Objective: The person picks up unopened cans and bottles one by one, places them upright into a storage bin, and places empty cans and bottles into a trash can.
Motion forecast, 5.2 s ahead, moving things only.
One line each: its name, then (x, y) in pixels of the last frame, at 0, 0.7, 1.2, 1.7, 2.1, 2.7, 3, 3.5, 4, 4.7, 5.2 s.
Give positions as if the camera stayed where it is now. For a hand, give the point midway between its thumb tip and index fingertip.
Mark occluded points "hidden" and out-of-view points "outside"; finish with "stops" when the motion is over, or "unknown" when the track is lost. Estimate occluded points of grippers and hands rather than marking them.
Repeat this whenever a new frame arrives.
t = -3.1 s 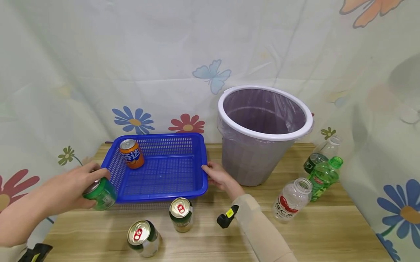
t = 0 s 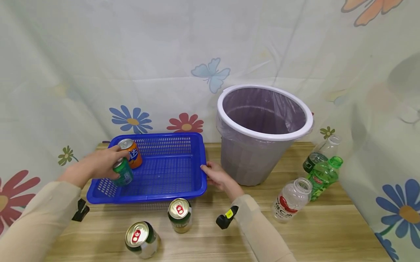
left hand: (131, 168) (135, 166) (135, 165) (134, 165) (135, 165) (137, 165) (137, 164) (137, 163) (138, 164) (138, 163) (135, 159)

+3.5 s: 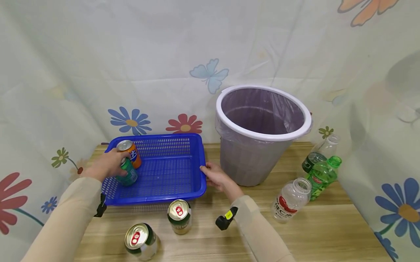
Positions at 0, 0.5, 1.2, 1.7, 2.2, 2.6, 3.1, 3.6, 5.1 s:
left hand: (136, 164) (136, 165) (136, 164) (134, 160) (134, 156) (136, 160) (133, 167) (136, 176) (155, 212)

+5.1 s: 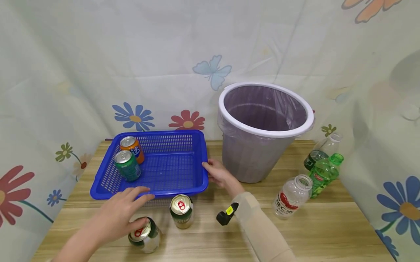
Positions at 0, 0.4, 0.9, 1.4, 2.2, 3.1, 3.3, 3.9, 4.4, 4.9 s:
green and white can: (145, 236) (145, 236) (145, 236) (148, 237) (148, 237) (148, 235) (147, 233) (146, 225) (144, 217) (140, 210)
left hand: (157, 206) (162, 218) (163, 228) (163, 232) (160, 235) (158, 232) (157, 230) (154, 224) (150, 217) (148, 210)

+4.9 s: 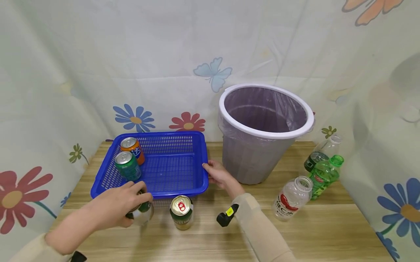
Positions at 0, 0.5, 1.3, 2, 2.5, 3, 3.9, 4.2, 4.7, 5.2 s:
green and white can: (140, 210) (134, 204) (123, 190) (118, 179) (116, 177) (117, 177) (123, 180) stops
left hand: (149, 211) (142, 204) (132, 188) (127, 177) (125, 173) (126, 174) (132, 177) stops

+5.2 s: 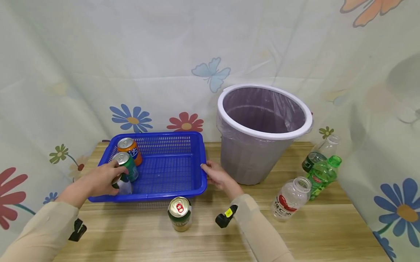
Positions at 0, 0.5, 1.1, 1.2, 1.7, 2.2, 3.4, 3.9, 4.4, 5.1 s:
left hand: (130, 181) (131, 182) (132, 180) (132, 180) (132, 180) (131, 177) (132, 179) (144, 185) (156, 191) (174, 203)

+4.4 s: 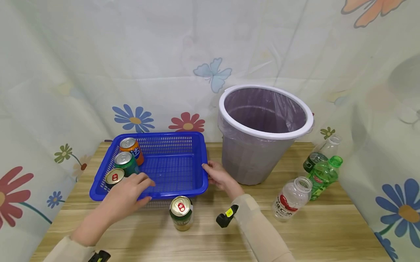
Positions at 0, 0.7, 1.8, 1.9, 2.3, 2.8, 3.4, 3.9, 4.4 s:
left hand: (158, 191) (176, 202) (190, 213) (191, 213) (189, 213) (187, 217) (190, 218) stops

